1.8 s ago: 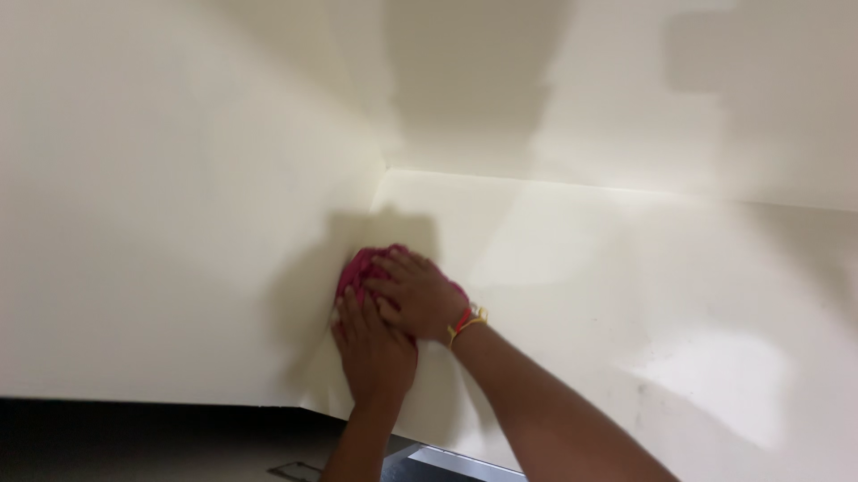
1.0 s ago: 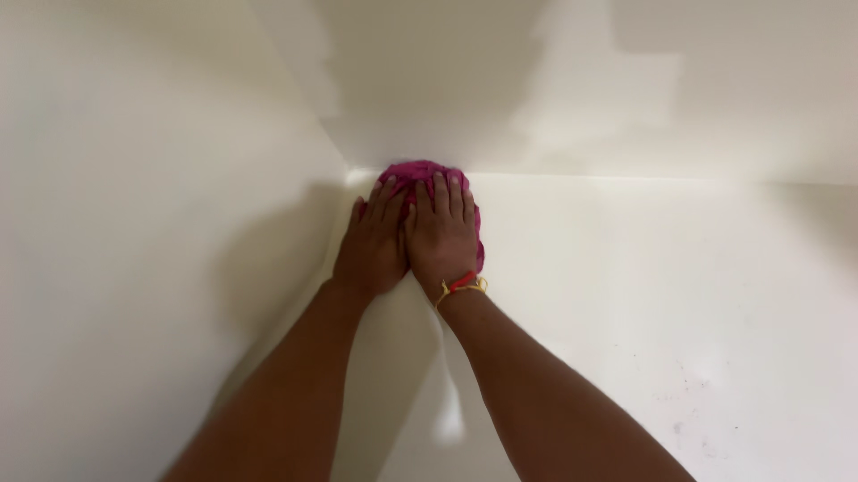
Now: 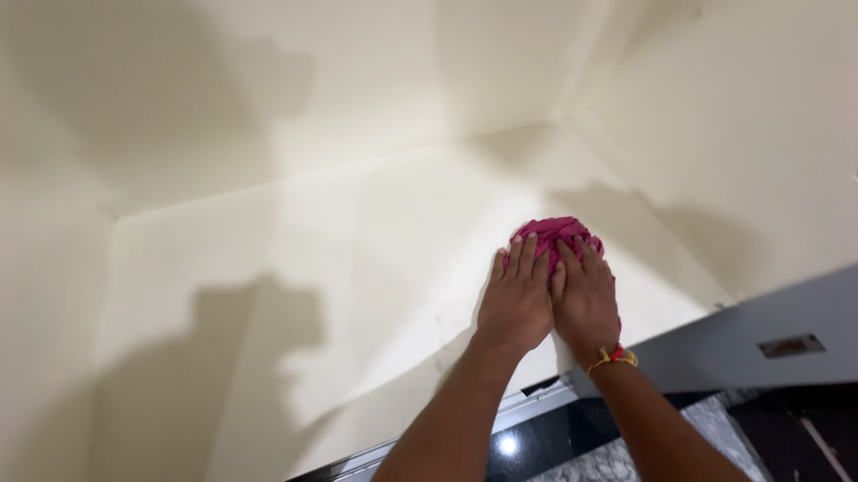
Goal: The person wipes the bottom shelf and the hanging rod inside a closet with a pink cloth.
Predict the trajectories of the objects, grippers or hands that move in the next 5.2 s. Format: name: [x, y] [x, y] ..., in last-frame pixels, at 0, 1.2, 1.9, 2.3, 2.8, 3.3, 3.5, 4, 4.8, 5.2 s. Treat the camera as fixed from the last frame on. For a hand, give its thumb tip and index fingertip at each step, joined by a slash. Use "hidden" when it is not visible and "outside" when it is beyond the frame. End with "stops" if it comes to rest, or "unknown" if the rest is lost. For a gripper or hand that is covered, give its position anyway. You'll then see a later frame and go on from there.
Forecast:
pink cloth: [555, 254] [421, 191] [737, 325] [814, 381] [683, 290] [710, 325] [738, 350] [756, 338] [627, 310] [626, 321]
left hand: [553, 278]/[541, 247] [422, 217]/[404, 188] [713, 356]/[727, 317] [780, 441]/[823, 390] [665, 339]/[658, 278] [705, 382]/[711, 322] [713, 384]/[743, 343] [712, 373]/[757, 346] [595, 354]/[603, 303] [581, 360]/[595, 312]
right hand: [557, 264]/[562, 242] [419, 208]/[418, 182] [733, 345]/[736, 330] [810, 413]/[813, 395] [656, 285]/[663, 256] [724, 336]/[728, 323] [744, 358]/[746, 351] [756, 367]/[757, 351] [594, 327]/[604, 298] [591, 336]/[602, 308]

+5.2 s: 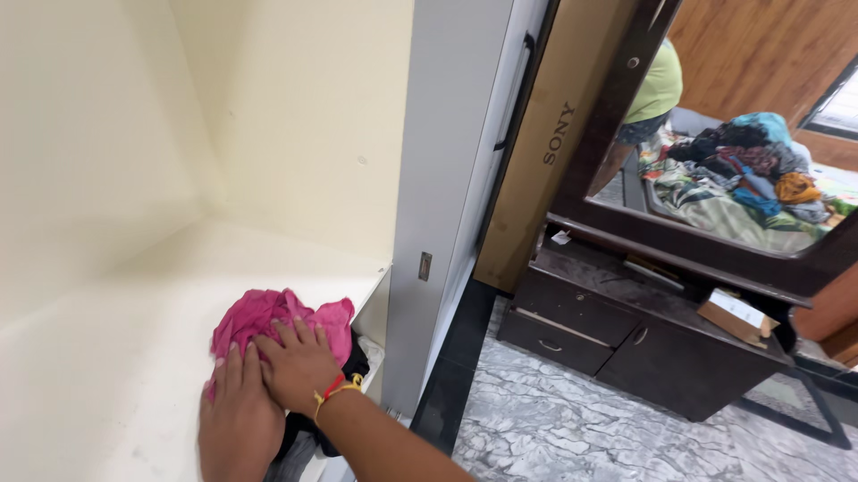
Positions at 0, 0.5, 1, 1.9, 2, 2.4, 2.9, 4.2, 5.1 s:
pink cloth: [279, 332] [286, 366] [343, 392] [268, 381] [267, 377] [266, 374] [209, 351] hidden hidden
left hand: [269, 388]/[249, 345] [270, 421]/[260, 376] [329, 436]/[339, 387] [251, 411]/[233, 382] [250, 408]/[232, 381] [238, 399]/[221, 379] [202, 380]/[196, 347] unknown
right hand: [260, 365]/[259, 336] [271, 417]/[268, 378] [337, 425]/[340, 409] [245, 423]/[243, 390] [247, 419]/[243, 388] [248, 427]/[245, 390] [226, 358]/[210, 329] unknown

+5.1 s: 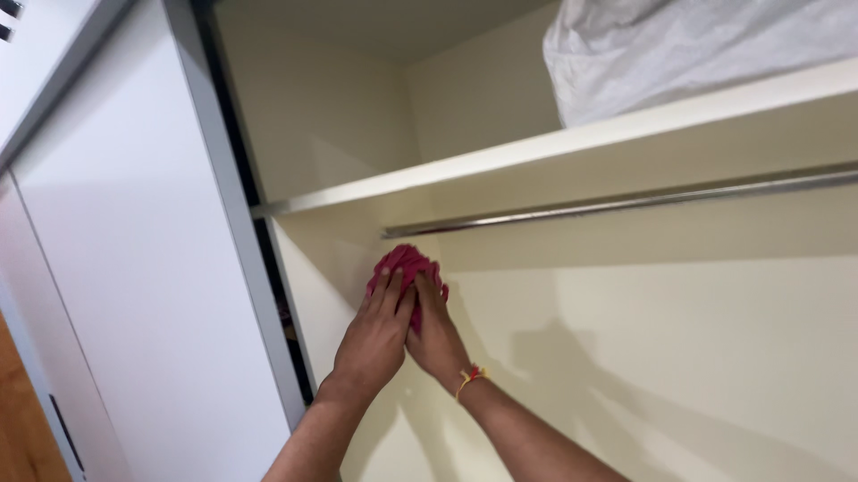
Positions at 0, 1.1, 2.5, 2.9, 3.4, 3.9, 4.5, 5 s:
pink cloth: [408, 278] [336, 270] [332, 224] [340, 228] [354, 234] [397, 233] [410, 230] [405, 247]
left hand: [390, 324]/[407, 283] [327, 295]/[320, 266] [320, 253]/[308, 221] [330, 258]/[323, 228] [363, 272]/[332, 242] [403, 250]/[375, 225] [414, 254]/[387, 231] [404, 262]/[386, 245]
right hand: [402, 318]/[418, 273] [323, 289]/[329, 258] [321, 249]/[314, 224] [332, 253]/[328, 233] [344, 255]/[338, 244] [388, 248]/[383, 234] [404, 251]/[389, 228] [399, 261]/[385, 242]

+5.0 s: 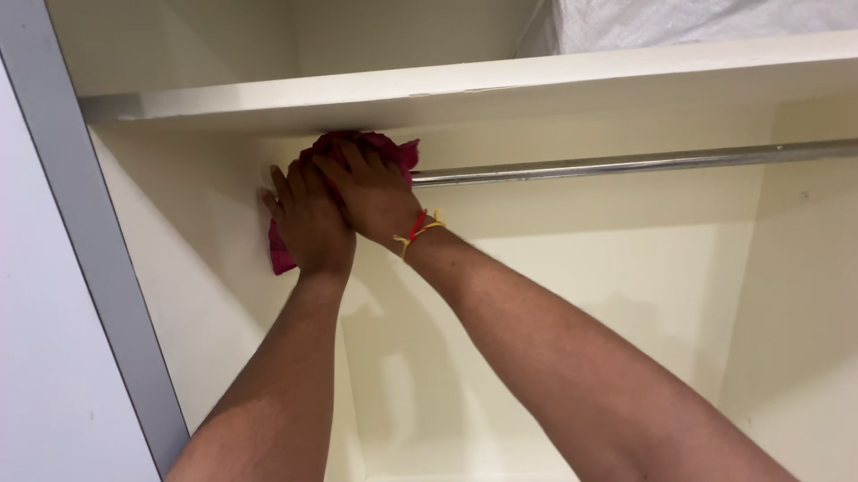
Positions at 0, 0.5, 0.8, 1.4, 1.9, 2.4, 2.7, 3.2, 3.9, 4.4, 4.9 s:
pink cloth: [346, 171] [349, 184] [358, 198] [388, 206] [387, 163] [386, 155] [367, 162] [319, 149] [292, 97] [370, 109] [515, 106]
left hand: [335, 196]/[310, 161] [335, 205]/[322, 180] [342, 220]/[339, 187] [370, 230]/[368, 198] [375, 181]/[372, 150] [377, 178]/[373, 147] [347, 186]/[342, 151] [299, 170]/[291, 129] [274, 118]/[268, 75] [362, 128]/[357, 90] [504, 126]/[512, 85]
right hand: [336, 192]/[317, 155] [348, 206]/[330, 174] [362, 213]/[343, 183] [400, 222]/[377, 189] [399, 178]/[379, 135] [392, 174]/[379, 134] [367, 192]/[359, 146] [334, 160]/[311, 126] [298, 113]/[286, 76] [383, 126]/[370, 85] [524, 132]/[523, 86]

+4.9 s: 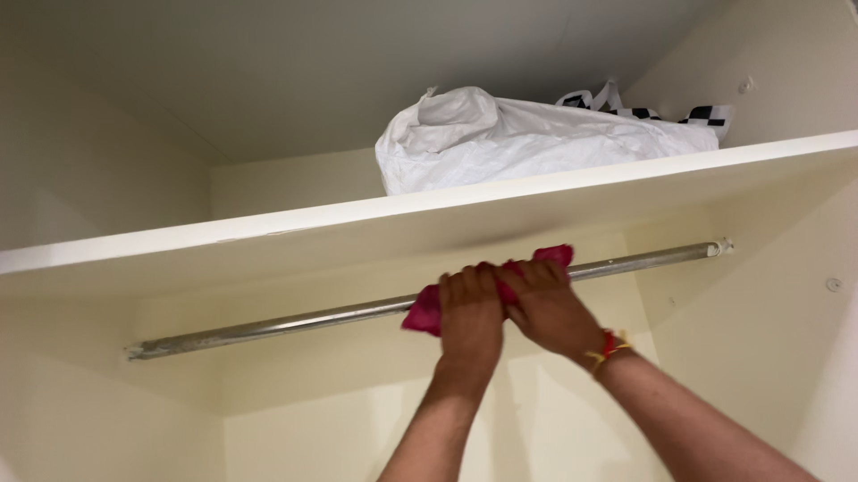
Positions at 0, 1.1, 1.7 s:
pink cloth: [493, 285] [264, 345] [260, 355]
left hand: [487, 302]/[487, 268] [253, 359]/[249, 330] [242, 366]/[203, 340]
right hand: [506, 307]/[497, 269] [256, 350]/[262, 331] [249, 371]/[255, 338]

